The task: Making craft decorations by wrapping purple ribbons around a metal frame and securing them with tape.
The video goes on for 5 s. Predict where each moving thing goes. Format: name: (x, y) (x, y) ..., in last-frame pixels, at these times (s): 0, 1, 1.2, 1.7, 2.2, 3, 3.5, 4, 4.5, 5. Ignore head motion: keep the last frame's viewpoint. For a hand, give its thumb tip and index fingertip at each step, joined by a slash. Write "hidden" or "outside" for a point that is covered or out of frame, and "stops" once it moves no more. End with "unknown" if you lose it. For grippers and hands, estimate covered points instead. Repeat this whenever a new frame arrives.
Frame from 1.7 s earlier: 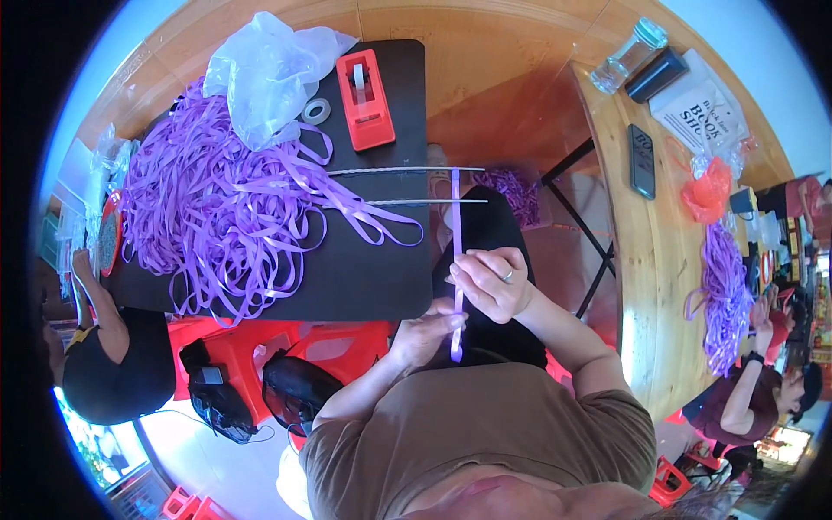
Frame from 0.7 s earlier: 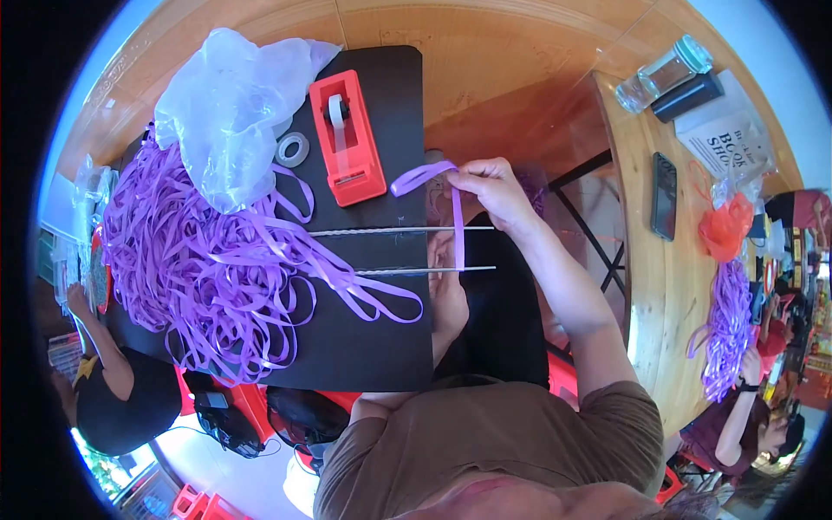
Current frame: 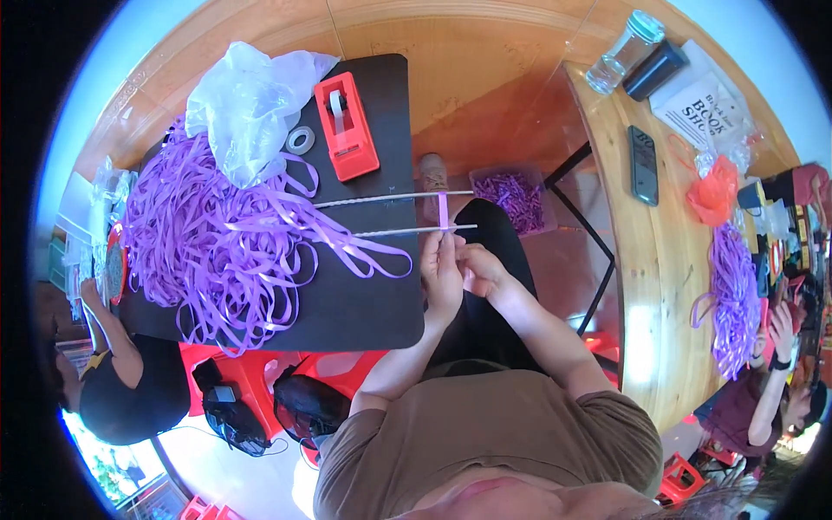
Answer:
purple ribbon strip: (445, 218) (445, 246) (445, 245) (447, 250) (451, 251) (445, 214) stops
left hand: (445, 237)/(453, 229) (447, 300)/(451, 294) (448, 304)/(449, 303) (450, 314)/(451, 313) (460, 311)/(463, 303) (441, 215)/(421, 192) (439, 216)/(443, 206) (453, 227)/(444, 210) (437, 223)/(452, 230) (410, 221)/(454, 222)
right hand: (445, 252)/(442, 255) (447, 280)/(447, 286) (449, 281)/(448, 284) (458, 305)/(449, 295) (456, 299)/(451, 287) (437, 188)/(437, 195) (455, 229)/(446, 215) (445, 236)/(438, 237) (442, 234)/(437, 245) (488, 206)/(483, 203)

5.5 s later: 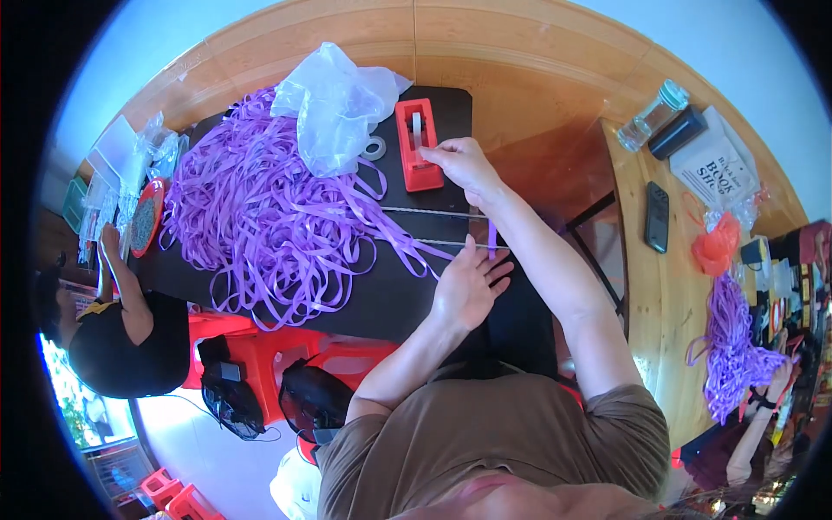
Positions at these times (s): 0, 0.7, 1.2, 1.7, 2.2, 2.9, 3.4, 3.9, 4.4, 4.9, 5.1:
piece of clear tape: hidden (427, 171) (445, 182) (490, 216) hidden hidden hidden (499, 241) (491, 239) hidden hidden
right hand: (421, 153)/(423, 161) (425, 176)/(430, 184) (446, 184)/(448, 182) (504, 235)/(510, 237) (494, 239)/(506, 238) (491, 238)/(503, 241) (488, 238)/(499, 234) (507, 241)/(507, 243) (489, 240)/(485, 239) (478, 236)/(472, 236) (477, 237)/(469, 232)

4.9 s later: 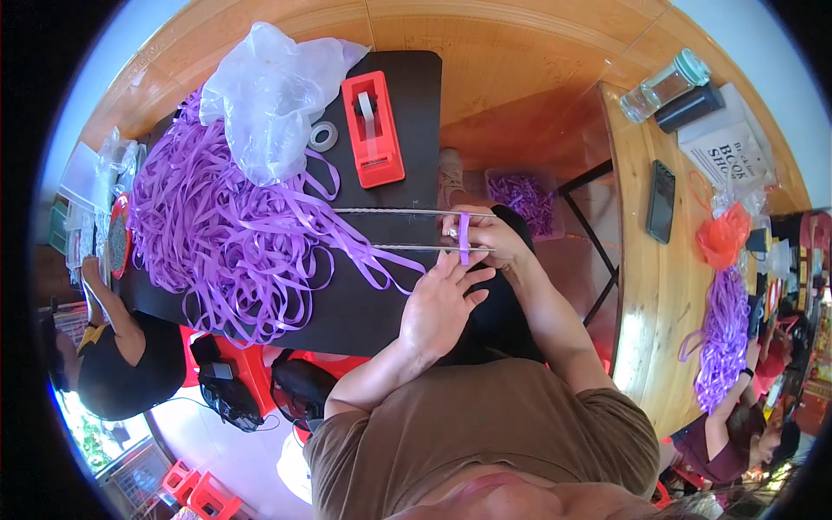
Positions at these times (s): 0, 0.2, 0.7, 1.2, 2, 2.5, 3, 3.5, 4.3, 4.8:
right hand: (452, 230)/(445, 228) (451, 230)/(442, 223) (481, 226)/(477, 189) (466, 227)/(468, 185) (486, 204)/(445, 190) (483, 212)/(468, 192) (472, 223)/(489, 192) (485, 218)/(481, 193) (488, 229)/(475, 219) (481, 241)/(471, 224)

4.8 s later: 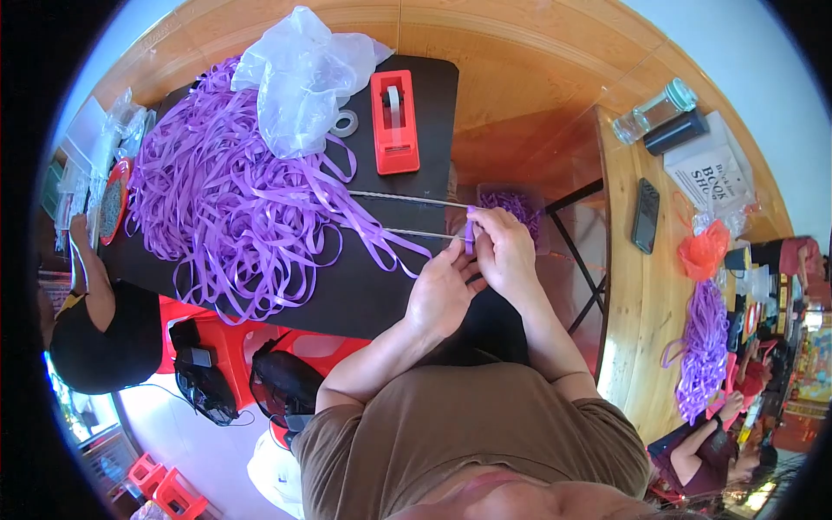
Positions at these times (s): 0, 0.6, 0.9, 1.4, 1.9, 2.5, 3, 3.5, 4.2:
right hand: (483, 236)/(475, 219) (488, 234)/(478, 213) (487, 236)/(481, 218) (484, 225)/(487, 205) (480, 225)/(482, 210) (488, 229)/(488, 219) (480, 242)/(478, 229) (482, 226)/(475, 216) (488, 222)/(479, 205)

